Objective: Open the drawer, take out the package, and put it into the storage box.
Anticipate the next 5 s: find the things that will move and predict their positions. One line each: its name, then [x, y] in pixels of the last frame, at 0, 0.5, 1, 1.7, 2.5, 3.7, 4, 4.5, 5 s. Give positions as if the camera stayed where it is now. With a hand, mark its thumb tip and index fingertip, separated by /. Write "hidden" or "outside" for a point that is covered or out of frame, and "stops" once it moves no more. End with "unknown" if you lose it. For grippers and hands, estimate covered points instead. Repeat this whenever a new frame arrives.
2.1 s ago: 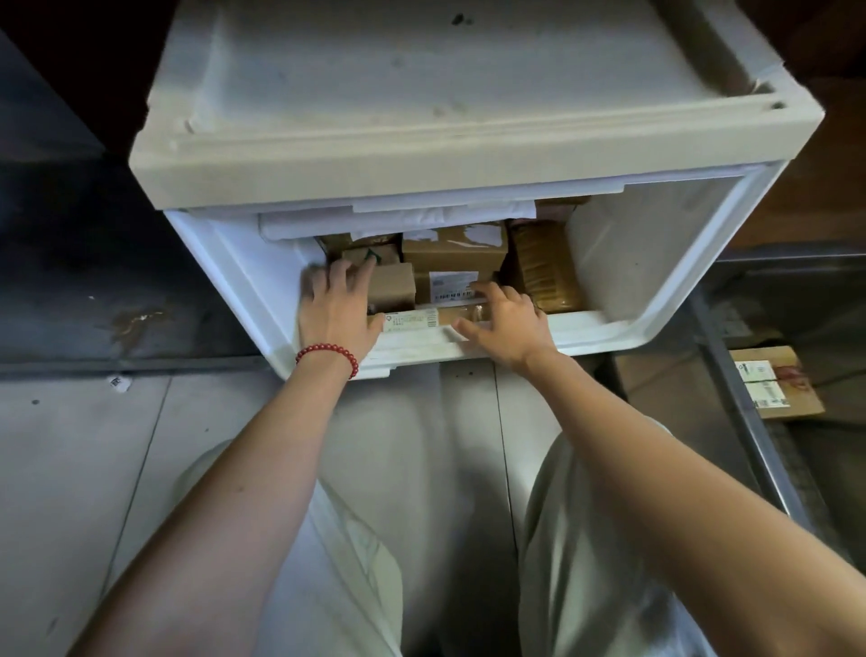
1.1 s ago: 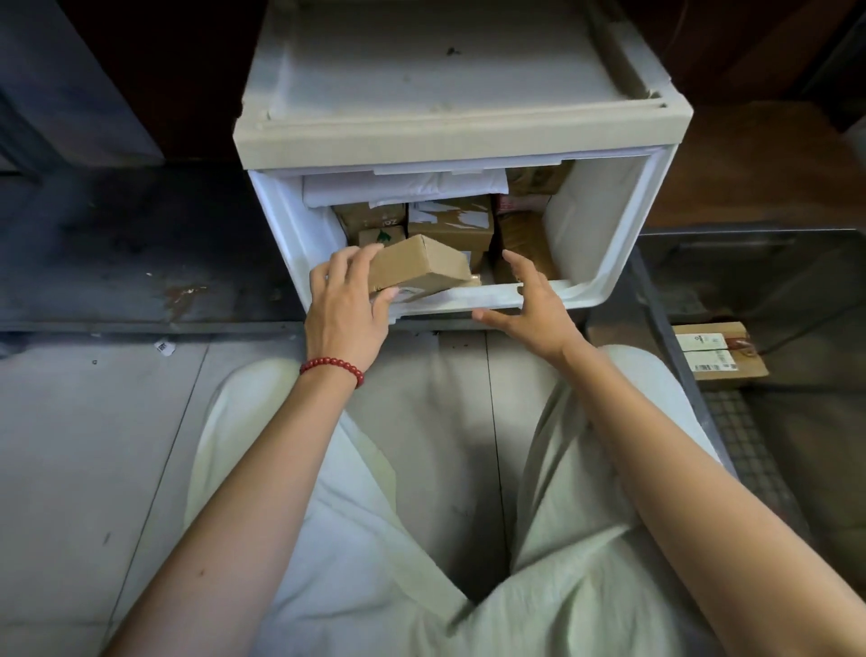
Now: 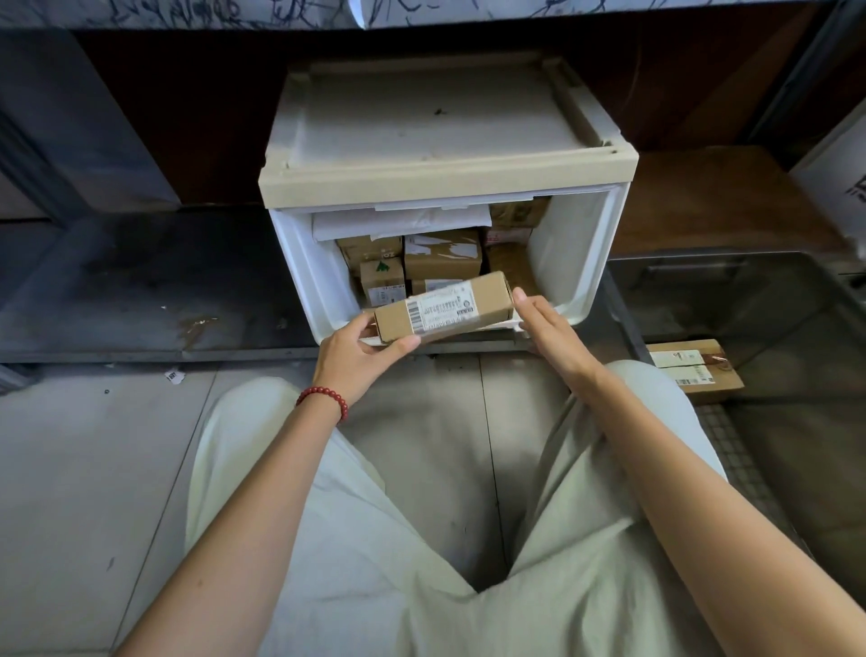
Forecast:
small cardboard box: [444, 307] [512, 303] [769, 346] [657, 454] [663, 441] stops
long flat cardboard box: [383, 316] [383, 316] [383, 316] [383, 316] [383, 316] [433, 298] [455, 293] [501, 314] [510, 311]
left hand: [416, 337]/[394, 312] [479, 284]/[453, 251] [701, 318]/[692, 278] [673, 353]/[665, 317] [545, 303]/[526, 281] [395, 302]/[374, 279] [409, 290]/[395, 271] [469, 331]/[437, 269] [474, 315]/[461, 285]
right hand: [516, 291]/[500, 313] [546, 272]/[562, 247] [835, 344]/[850, 361] [688, 476]/[692, 471] [653, 336]/[645, 328] [481, 293]/[493, 269] [512, 291]/[522, 272] [575, 290]/[590, 293] [595, 284]/[578, 299]

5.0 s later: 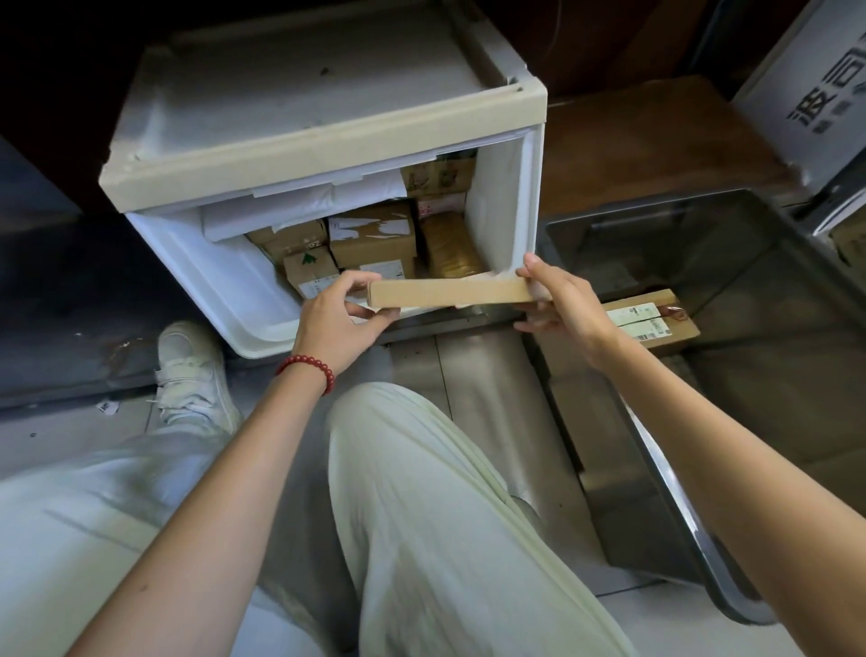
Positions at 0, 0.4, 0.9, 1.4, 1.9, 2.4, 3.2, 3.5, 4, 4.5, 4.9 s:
long flat cardboard box: [451, 291] [533, 250] [737, 309] [719, 424] [682, 406] [704, 411] [686, 402] [687, 401] [683, 374] [662, 420] [653, 400]
left hand: [396, 309]/[379, 276] [452, 228]/[437, 226] [651, 299]/[645, 250] [634, 333]/[614, 301] stops
right hand: [525, 257]/[512, 274] [580, 255]/[601, 235] [793, 334]/[795, 357] [737, 446]/[760, 471] [691, 434]/[688, 444] [653, 442]/[661, 437] [660, 422]/[668, 448] [657, 420]/[663, 443] [690, 410]/[705, 418] [715, 451]/[716, 449] [649, 451]/[678, 414]

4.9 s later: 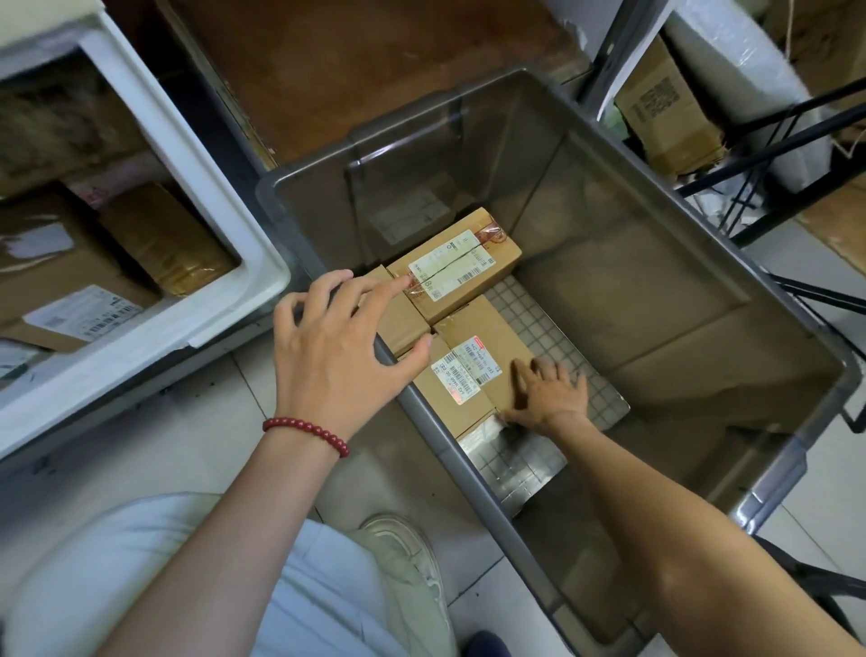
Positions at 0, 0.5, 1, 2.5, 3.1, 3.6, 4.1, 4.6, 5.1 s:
tape-wrapped brown parcel: [168, 238] [168, 238] [168, 238] [71, 244] [89, 336] [173, 371] [192, 375] [232, 324] [500, 251]
left hand: [425, 331]/[397, 279] [271, 352]/[231, 312] outside [45, 438]/[39, 433] [7, 482]/outside [148, 514]/outside [145, 512]/[17, 397] [61, 415]/[72, 306] [447, 288]/[422, 193]
right hand: [499, 407]/[519, 353] [463, 315]/[483, 266] [104, 334]/[146, 273] outside/[81, 188] [66, 384]/[79, 250] [156, 350]/[231, 293] [223, 273]/[232, 303] [290, 281]/[302, 295] [553, 257]/[573, 242]

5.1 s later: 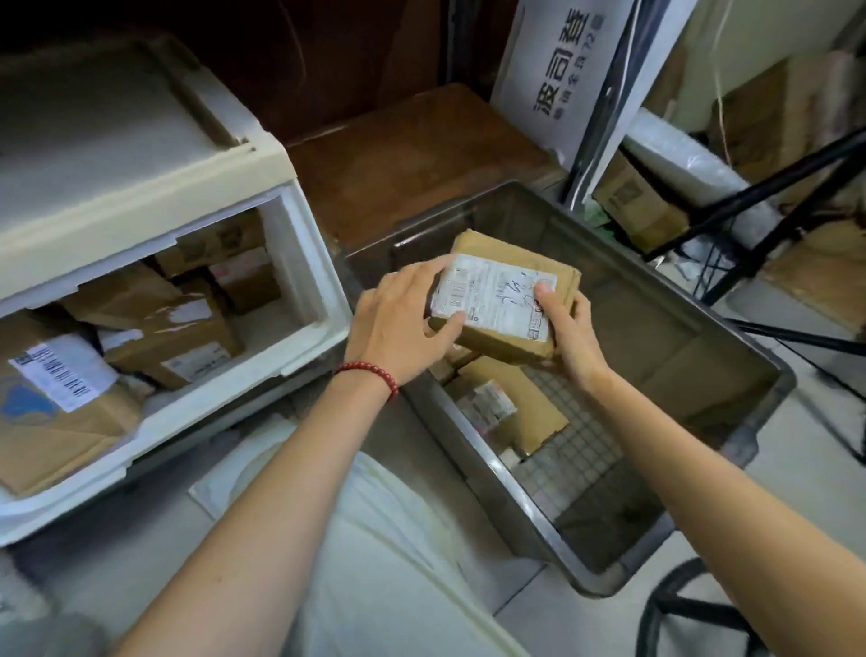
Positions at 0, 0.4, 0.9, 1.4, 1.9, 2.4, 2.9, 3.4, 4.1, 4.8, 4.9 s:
tape-wrapped brown parcel: [503, 297] [564, 357] [559, 349] [540, 343] stops
white quilted bubble mailer: [241, 467] [241, 467] [241, 467] [241, 467] [241, 467] [241, 467] [214, 482] [175, 484] [144, 472] [313, 371] [365, 354]
left hand: [464, 310]/[447, 254] [482, 345]/[474, 311] [488, 353]/[475, 316] [487, 357]/[470, 324] [314, 352]/[304, 328] [196, 518]/[183, 492] [265, 538]/[269, 517] [227, 536]/[221, 504] [122, 455]/[115, 449] [222, 335]/[190, 297] [301, 325]/[247, 276]
right hand: [537, 293]/[554, 287] [579, 354]/[600, 385] [549, 368]/[590, 357] [536, 345]/[582, 335] [377, 341]/[381, 299] [314, 468]/[332, 440] [338, 491]/[349, 504] [283, 456]/[292, 463] [275, 414]/[347, 372] [447, 313]/[451, 291] [482, 304]/[486, 289]

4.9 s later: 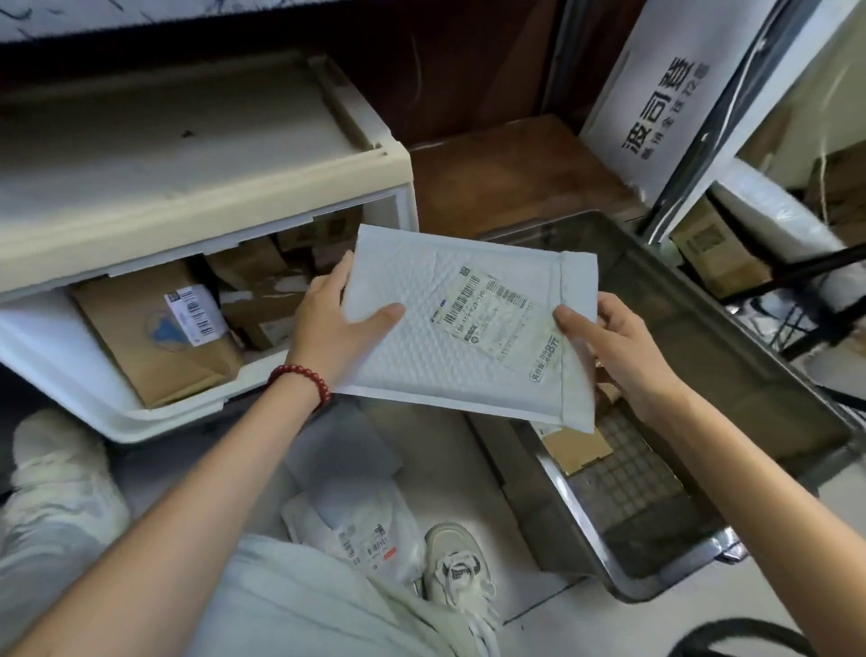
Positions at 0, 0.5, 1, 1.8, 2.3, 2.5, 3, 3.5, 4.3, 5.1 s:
white quilted bubble mailer: [467, 326] [694, 336] [606, 465] [587, 448] [587, 448] [587, 448] [587, 448] [587, 448] [587, 448] hidden
pale blue plastic mailer: [341, 458] [341, 458] [341, 458] [341, 458] [341, 458] [323, 442] [352, 416] [329, 366] [487, 299] [604, 465]
left hand: [403, 302]/[363, 255] [593, 340]/[575, 291] [603, 394]/[599, 361] [389, 366]/[372, 350] [340, 470]/[303, 437] [358, 495]/[326, 450] [328, 427]/[337, 414] [280, 364]/[262, 357] [417, 343]/[379, 297] [487, 358]/[471, 322]
right hand: [561, 310]/[564, 299] [777, 317]/[786, 309] [631, 419]/[630, 414] [455, 287]/[468, 269] [377, 454]/[406, 435] [371, 458]/[392, 456] [391, 396]/[388, 405] [398, 359]/[415, 375] [538, 313]/[573, 277] [635, 439]/[664, 421]

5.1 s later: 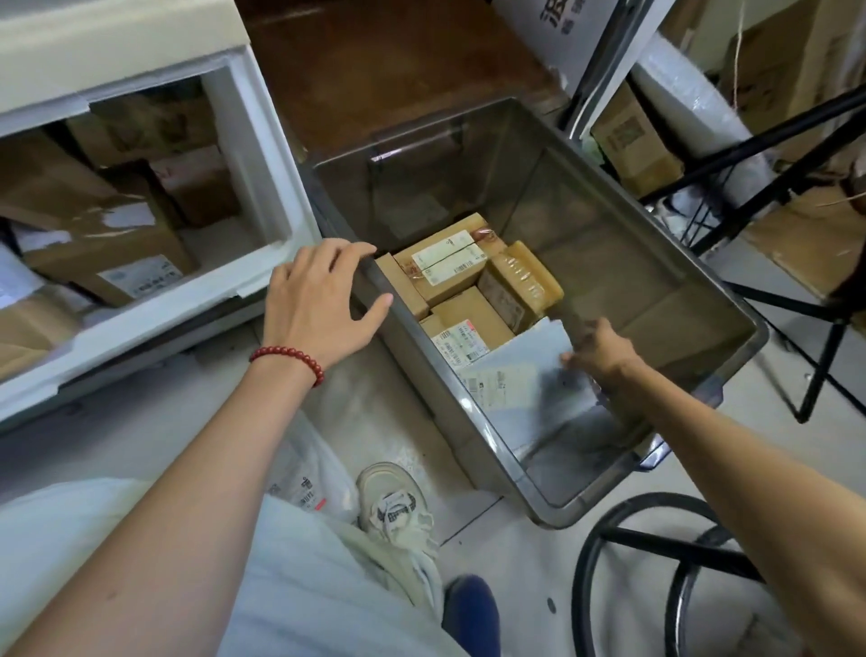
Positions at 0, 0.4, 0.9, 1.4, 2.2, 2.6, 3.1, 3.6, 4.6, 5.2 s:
white padded mailer with red-marked label: [309, 477] [309, 477] [309, 477] [274, 481] [221, 402] [248, 350] [269, 357] [196, 296] [550, 318] [472, 368]
left hand: [390, 291]/[368, 248] [269, 358]/[234, 320] [227, 441]/[192, 410] [250, 454]/[221, 437] [183, 365]/[152, 356] [221, 420]/[145, 324] [164, 398]/[149, 351] [103, 299]/[90, 313] [488, 240]/[484, 205] [380, 226]/[372, 194]
right hand: [557, 355]/[585, 332] [373, 226]/[388, 199] [308, 435]/[327, 410] [322, 474]/[338, 470] [283, 344]/[290, 350] [358, 253]/[351, 268] [363, 271]/[364, 256] [312, 215]/[341, 225] [617, 280]/[637, 290] [490, 370]/[532, 396]

